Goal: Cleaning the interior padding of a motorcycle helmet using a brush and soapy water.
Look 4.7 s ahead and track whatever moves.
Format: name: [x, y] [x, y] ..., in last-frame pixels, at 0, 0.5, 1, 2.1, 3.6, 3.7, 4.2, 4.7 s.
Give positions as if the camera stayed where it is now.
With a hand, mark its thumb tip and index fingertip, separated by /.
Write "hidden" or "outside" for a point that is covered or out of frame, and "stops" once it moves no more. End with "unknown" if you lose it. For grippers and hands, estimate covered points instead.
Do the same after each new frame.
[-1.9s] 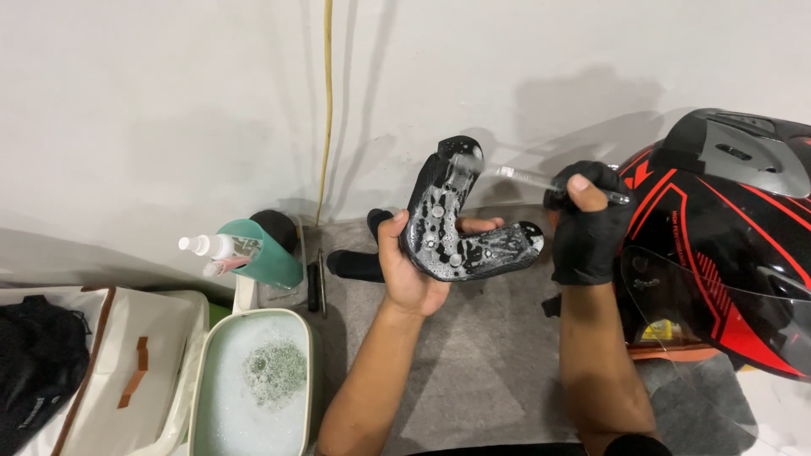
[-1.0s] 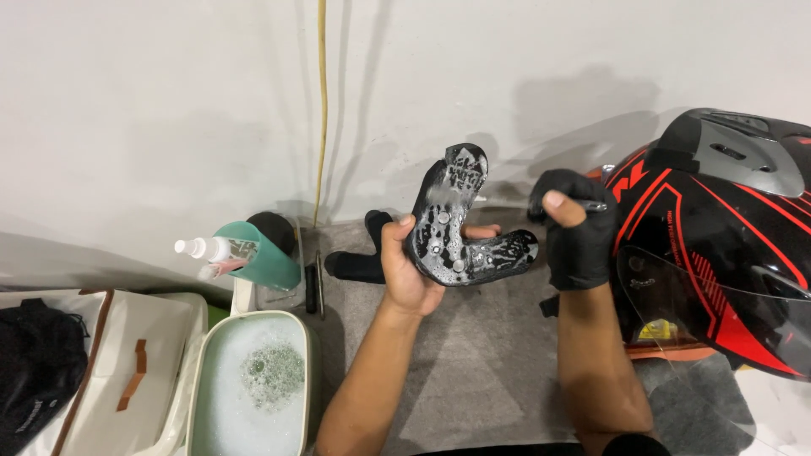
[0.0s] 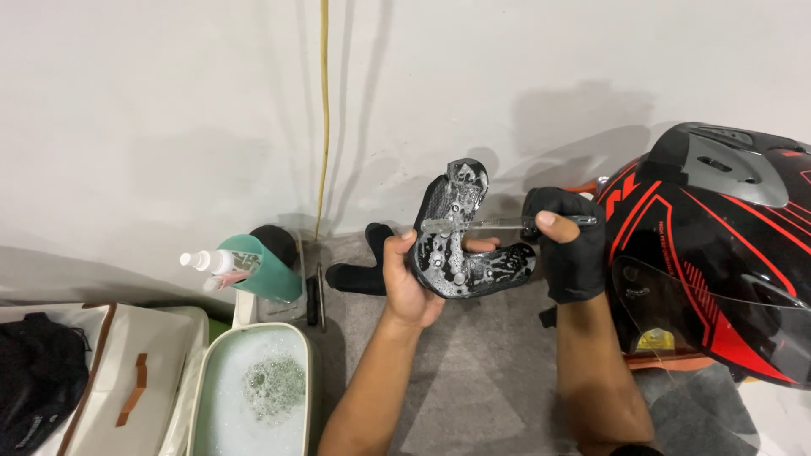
clear-handled toothbrush: [508, 224] [508, 223] [518, 203] [510, 210] [516, 221] [514, 215] [511, 225] [506, 260]
right hand: [533, 206]/[538, 214] [534, 206]/[539, 214] [550, 195]/[552, 208] [542, 203]/[546, 210] [540, 207]/[547, 211] [535, 211]/[542, 214] [533, 219]/[539, 226] [521, 240]/[526, 250]

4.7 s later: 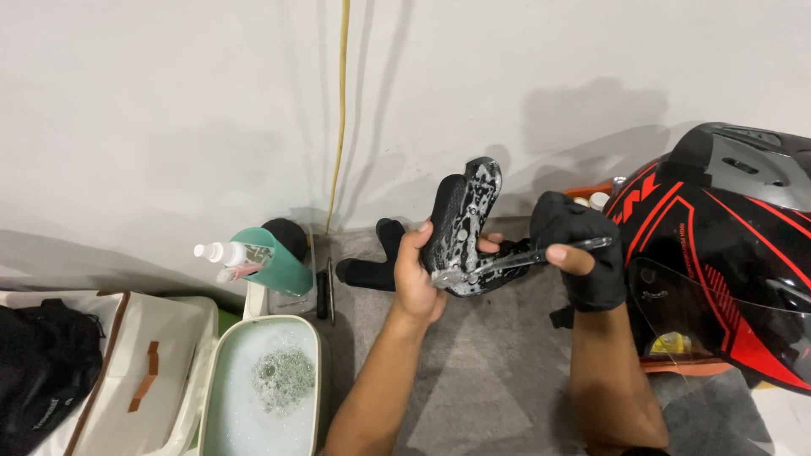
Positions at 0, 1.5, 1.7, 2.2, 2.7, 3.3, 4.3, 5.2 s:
soapy black V-shaped helmet cheek pad: [466, 248] [426, 235] [420, 236] [399, 235] [393, 238] [380, 240] [471, 276] [453, 269]
clear-handled toothbrush: [522, 258] [519, 234] [526, 226] [515, 244] [522, 227] [513, 232] [298, 386] [367, 330]
left hand: [425, 222]/[483, 227] [382, 217]/[445, 205] [370, 221]/[430, 207] [350, 226]/[405, 196] [349, 246]/[392, 201] [327, 241]/[378, 198] [452, 244]/[486, 251] [431, 246]/[461, 248]
right hand: [538, 238]/[542, 248] [537, 230]/[544, 241] [537, 215]/[545, 240] [534, 224]/[542, 231] [545, 215]/[547, 238] [545, 223]/[550, 231] [296, 396]/[307, 385] [397, 319]/[377, 312]

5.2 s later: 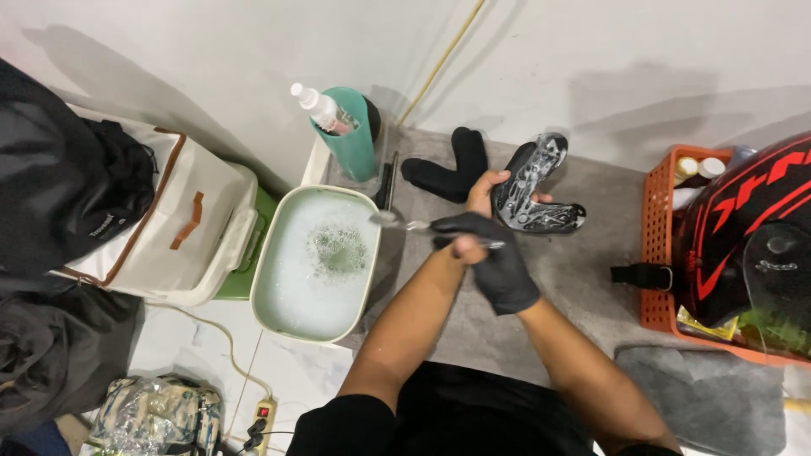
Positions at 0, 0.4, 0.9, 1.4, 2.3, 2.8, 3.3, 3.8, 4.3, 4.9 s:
soapy black V-shaped helmet cheek pad: [521, 200] [506, 195] [504, 203] stops
clear-handled toothbrush: [433, 231] [616, 156] [576, 178] [576, 183] [577, 182] [593, 173] [580, 180] [572, 184] stops
left hand: [505, 171]/[537, 181] [487, 169]/[518, 174] [491, 169]/[522, 185] [489, 170]/[522, 184] [482, 163]/[519, 176] [481, 166]/[516, 168] [481, 165]/[514, 161] stops
right hand: [467, 227]/[448, 216] [655, 170]/[639, 162] [620, 162]/[600, 169] [610, 173]/[589, 179] [611, 168]/[586, 172] [635, 179]/[608, 173] [619, 177]/[595, 177] [606, 174]/[583, 176] [604, 173]/[584, 174] [598, 172]/[577, 173]

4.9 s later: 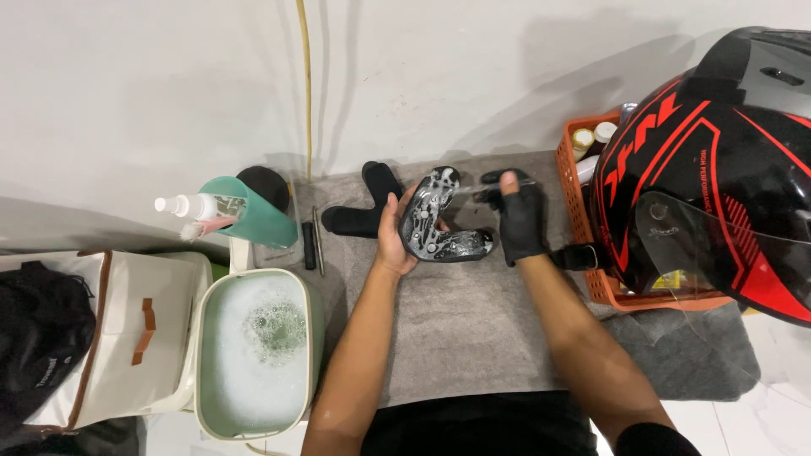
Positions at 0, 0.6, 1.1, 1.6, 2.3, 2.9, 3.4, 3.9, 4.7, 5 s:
clear-handled toothbrush: [482, 187] [483, 187] [497, 177] [488, 186] [492, 186] [490, 180] [489, 181] [488, 191] stops
left hand: [389, 194]/[427, 180] [387, 195]/[426, 181] [389, 197]/[426, 181] [386, 196]/[426, 180] [383, 197]/[426, 181] [384, 198]/[424, 185] [395, 201]/[423, 183] [402, 210]/[421, 180] [399, 209]/[417, 179] [391, 205]/[419, 180]
right hand: [503, 170]/[486, 176] [511, 168]/[488, 175] [529, 160]/[515, 170] [525, 166]/[509, 171] [528, 165]/[513, 171] [528, 165]/[510, 172] [525, 163]/[503, 175] [523, 165]/[502, 172] [516, 169]/[499, 178] [511, 172]/[493, 181]

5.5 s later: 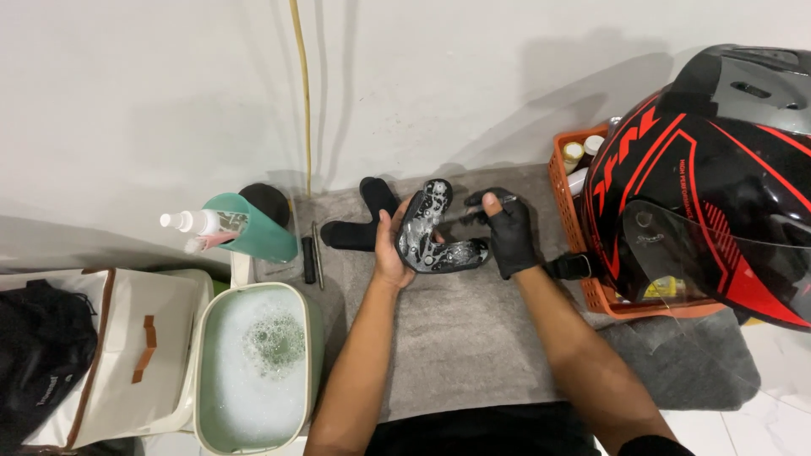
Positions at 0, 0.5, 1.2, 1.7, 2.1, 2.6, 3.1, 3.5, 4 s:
clear-handled toothbrush: [468, 213] [460, 226] [470, 218] [466, 219] [464, 224] [463, 228] [468, 229] [479, 229] [480, 229]
left hand: [381, 211]/[420, 194] [361, 214]/[418, 197] stops
right hand: [479, 190]/[467, 199] [467, 202]/[463, 215] [488, 188]/[474, 200] [478, 195]/[467, 208] [472, 200]/[466, 209] [467, 203]/[463, 213] [485, 194]/[475, 206] [490, 191]/[477, 205] [497, 189]/[485, 206]

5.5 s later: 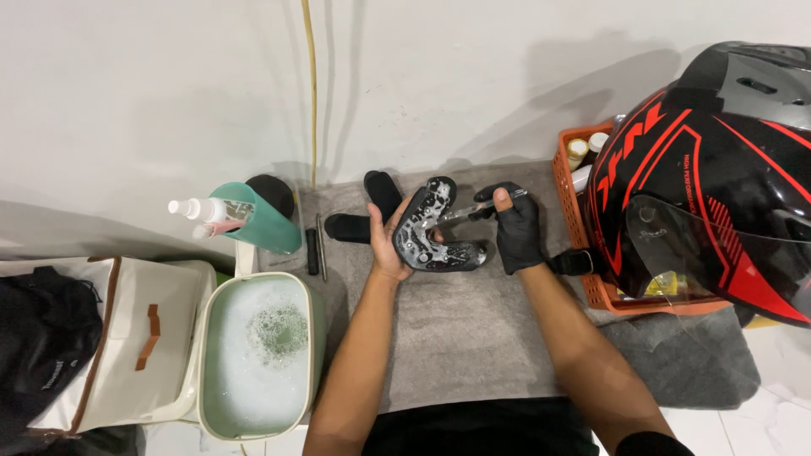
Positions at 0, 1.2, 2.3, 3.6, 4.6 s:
right hand: [496, 183]/[479, 193] [492, 185]/[479, 194] [474, 195]/[468, 206] [490, 185]/[481, 196] [508, 178]/[493, 190]

